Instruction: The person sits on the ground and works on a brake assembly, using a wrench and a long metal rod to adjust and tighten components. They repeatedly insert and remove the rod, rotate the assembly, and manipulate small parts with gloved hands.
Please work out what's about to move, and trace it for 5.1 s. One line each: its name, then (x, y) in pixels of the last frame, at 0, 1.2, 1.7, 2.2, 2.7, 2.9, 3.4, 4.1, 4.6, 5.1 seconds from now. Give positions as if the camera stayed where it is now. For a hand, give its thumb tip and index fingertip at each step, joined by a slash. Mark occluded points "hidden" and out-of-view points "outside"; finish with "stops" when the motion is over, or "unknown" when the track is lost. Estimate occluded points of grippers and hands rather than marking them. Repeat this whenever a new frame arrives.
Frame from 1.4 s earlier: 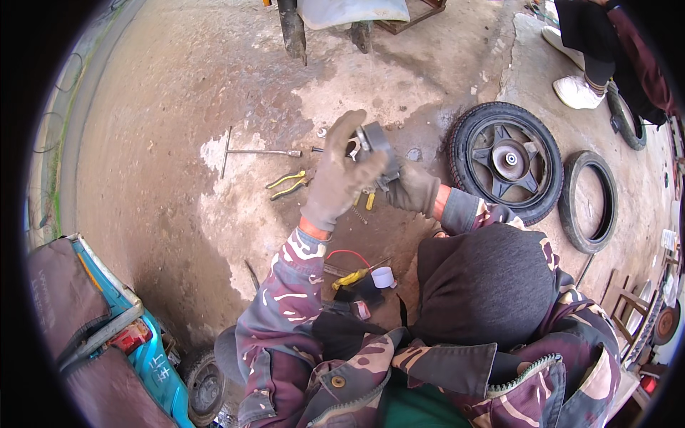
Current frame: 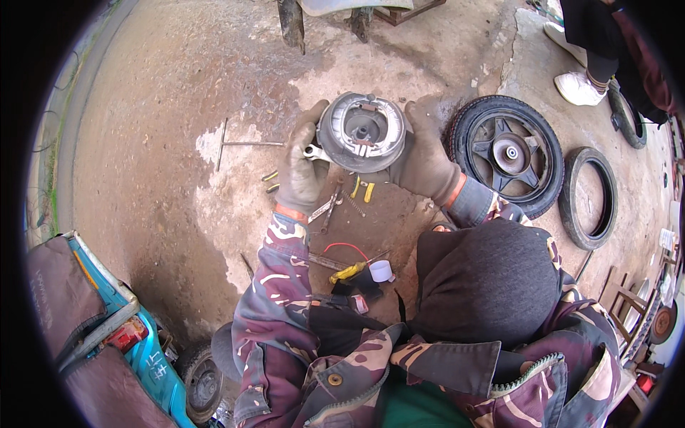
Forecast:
round metal brake backing plate with lever: (362, 135) (380, 128) (392, 128) (395, 132) (394, 139) (390, 141) (407, 121) (399, 123) (395, 128) (397, 128)
pair of curved brake shoes: (365, 125) (368, 129) (384, 132) (381, 135) (372, 131) (368, 135) (340, 118) (309, 185) hidden hidden
left hand: (304, 123)/(323, 105) (403, 159)/(343, 95) (427, 179)/(349, 88) (413, 192)/(360, 91) (376, 157)/(354, 110) (374, 155)/(353, 109) (348, 134)/(325, 109) (296, 158)/(293, 153) (366, 146)/(364, 135) (360, 144)/(358, 124)
right hand: (416, 102)/(361, 111) (400, 128)/(372, 105) (425, 111)/(374, 96) (406, 153)/(377, 95) (415, 126)/(379, 127) (418, 128)/(378, 129) (425, 105)/(397, 100) (436, 89)/(382, 97) (432, 96)/(383, 98) (428, 96)/(375, 98)

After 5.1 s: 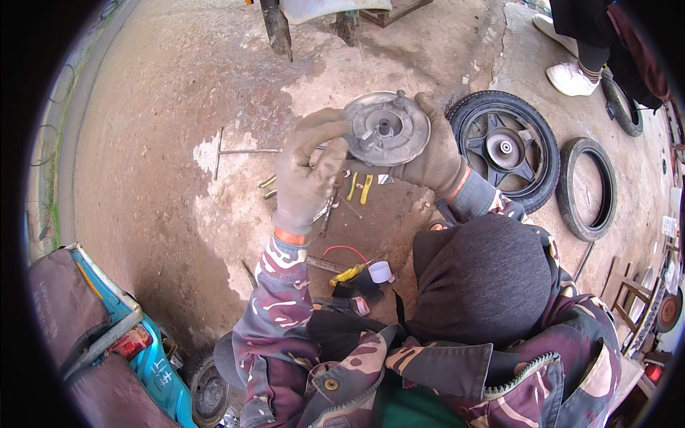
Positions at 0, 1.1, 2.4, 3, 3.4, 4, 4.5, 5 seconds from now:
round metal brake backing plate with lever: (385, 128) (369, 128) (370, 151) (407, 154) (407, 154) (392, 145) (374, 134) (365, 134)
yellow and black handled pliers: (270, 186) (270, 186) (270, 186) (284, 182) (290, 181) (278, 196) (284, 201) (284, 201)
rusty adjustable wrench: (324, 264) (324, 264) (324, 264) (324, 264) (324, 264) (324, 264) (314, 254) (289, 245)
left hand: (348, 146)/(346, 127) (337, 139)/(339, 137) (350, 159)/(348, 127) (309, 163)/(300, 144) (293, 203)/(280, 184) (277, 209)/(275, 204) (314, 255)/(304, 266) (283, 255)/(279, 255)
right hand: (416, 96)/(363, 100) (422, 106)/(385, 133) (411, 117)/(374, 119) (435, 117)/(391, 128) (434, 115)/(392, 127) (417, 105)/(376, 119) (407, 102)/(352, 109) (397, 112)/(355, 115)

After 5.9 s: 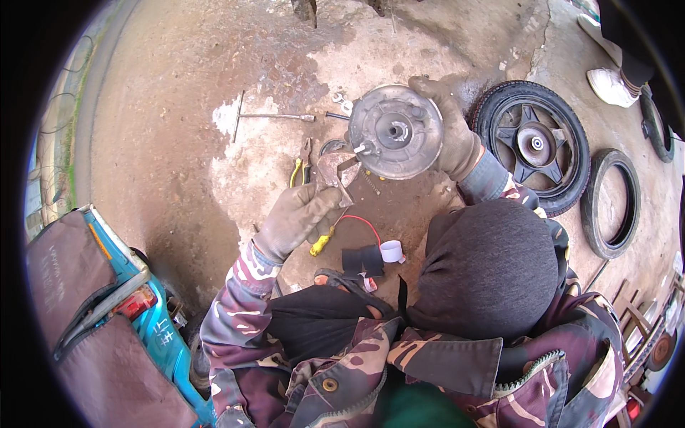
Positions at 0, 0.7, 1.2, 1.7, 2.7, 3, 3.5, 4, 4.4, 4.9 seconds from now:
round metal brake backing plate with lever: (395, 132) (386, 144) (387, 141) (393, 134) (390, 123) (381, 127) (357, 160) (366, 152) (367, 152) (355, 151)
rusty adjustable wrench: (327, 187) (325, 193) (329, 188) (345, 186) (352, 221) (364, 219) (355, 232) stops
left hand: (334, 190)/(334, 207) (335, 200)/(326, 222) (344, 200)/(334, 221) (357, 192)/(361, 207) (369, 224)/(359, 220) (374, 221)/(364, 212) (351, 173)/(354, 153) (337, 172)/(346, 136) (342, 171)/(348, 136) (320, 149)/(321, 125)
right hand: (419, 78)/(378, 98) (404, 89)/(364, 111) (410, 88)/(370, 106) (416, 87)/(373, 101) (419, 122)/(381, 85) (369, 157)/(370, 96) (359, 177)/(351, 111) (390, 114)/(365, 117) (407, 145)/(378, 120) (401, 114)/(363, 121)

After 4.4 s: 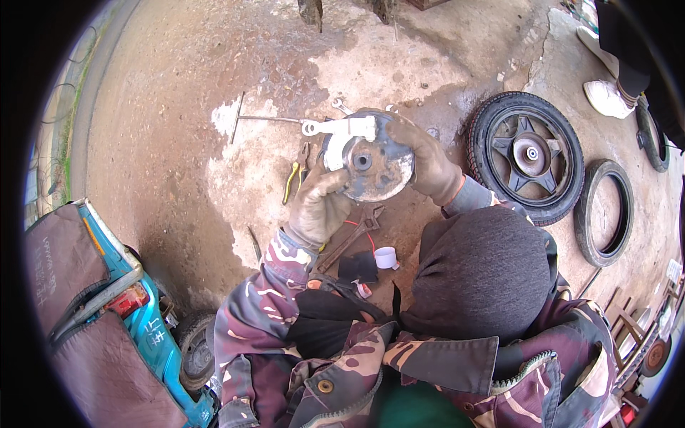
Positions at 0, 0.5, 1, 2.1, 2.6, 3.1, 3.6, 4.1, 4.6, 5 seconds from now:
round metal brake backing plate with lever: (366, 157) (354, 157) (354, 162) (359, 158) (369, 167) (358, 146) (354, 138) (354, 148) (332, 165) (306, 165)
left hand: (341, 175)/(348, 142) (320, 153)/(322, 129) (301, 134)/(324, 127) (277, 121)/(331, 127) (306, 164)/(333, 128) (295, 152)/(310, 108) (331, 153)/(298, 113) (329, 170)/(305, 129) (300, 186)/(284, 140) (256, 166)/(289, 152)
right hand: (406, 152)/(378, 127) (401, 122)/(363, 127) (384, 159)/(369, 127) (384, 154)/(363, 144) (403, 153)/(375, 149) (391, 143)/(366, 131) (388, 153)/(354, 154) (357, 172)/(344, 156) (357, 194)/(333, 183) (337, 148)/(320, 149)

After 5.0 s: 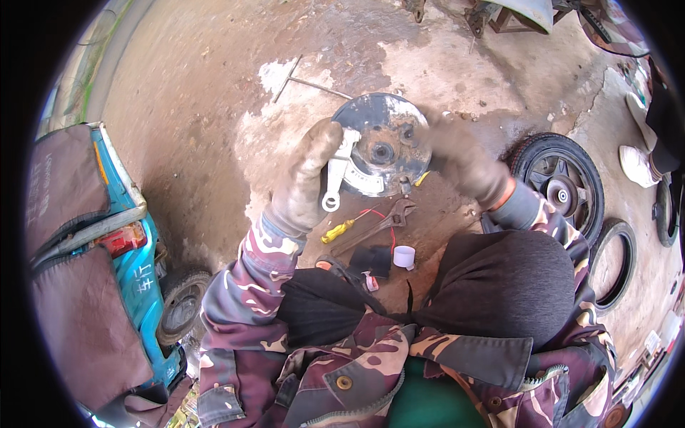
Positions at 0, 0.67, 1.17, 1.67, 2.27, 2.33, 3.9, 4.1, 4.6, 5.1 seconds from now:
round metal brake backing plate with lever: (380, 144) (386, 158) (387, 137) (391, 140) (393, 130) (392, 132) (376, 242) (349, 270) (282, 278) (548, 410)
left hand: (330, 129)/(361, 125) (387, 182)/(334, 117) (364, 144)/(330, 100) (335, 108)/(376, 110) (327, 107)/(348, 96) (330, 107)/(356, 99) (370, 256)/(361, 214) (373, 241)/(363, 225) (301, 263)/(280, 222) (565, 407)/(566, 379)
right hand: (412, 137)/(389, 133) (386, 123)/(384, 122) (401, 99)/(397, 107) (407, 121)/(403, 111) (405, 124)/(398, 104) (405, 119)/(402, 100) (387, 281)/(396, 316) (489, 312)/(470, 331) outside outside

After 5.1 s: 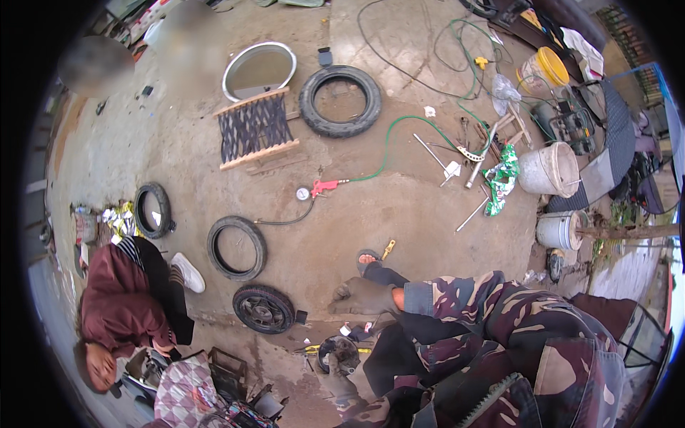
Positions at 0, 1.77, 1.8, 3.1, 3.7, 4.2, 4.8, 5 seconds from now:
round metal brake backing plate with lever: (338, 355) (420, 208) (419, 209) (406, 202) (408, 185) stops
long chrome T-handle socket wrench: (431, 153) (431, 153) (431, 153) (429, 156) (447, 188) (436, 184) stops
left hand: (330, 356)/(322, 352) (413, 202)/(407, 201) (412, 202)/(406, 201) (387, 193)/(393, 197) (388, 174)/(395, 179) (391, 173)/(396, 180) stops
right hand: (331, 309)/(339, 311) (444, 214)/(444, 219) (443, 211)/(443, 216) (446, 186)/(439, 187) (483, 205)/(473, 209) stops

